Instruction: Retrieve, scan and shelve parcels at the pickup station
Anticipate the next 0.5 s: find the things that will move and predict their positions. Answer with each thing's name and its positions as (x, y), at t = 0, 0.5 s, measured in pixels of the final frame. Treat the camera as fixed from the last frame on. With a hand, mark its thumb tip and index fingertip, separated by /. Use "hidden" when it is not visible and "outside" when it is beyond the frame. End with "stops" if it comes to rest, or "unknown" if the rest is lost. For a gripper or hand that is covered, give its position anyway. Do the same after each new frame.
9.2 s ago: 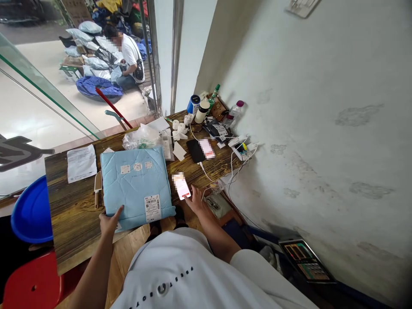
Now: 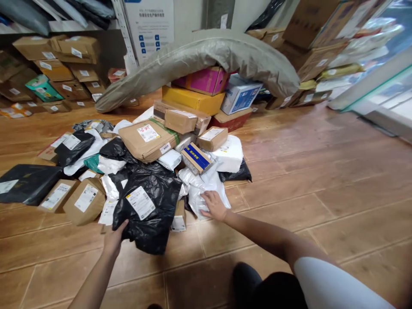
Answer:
white plastic parcel: (205, 192) (209, 200)
right hand: (201, 211)/(199, 195) (210, 200)/(213, 201)

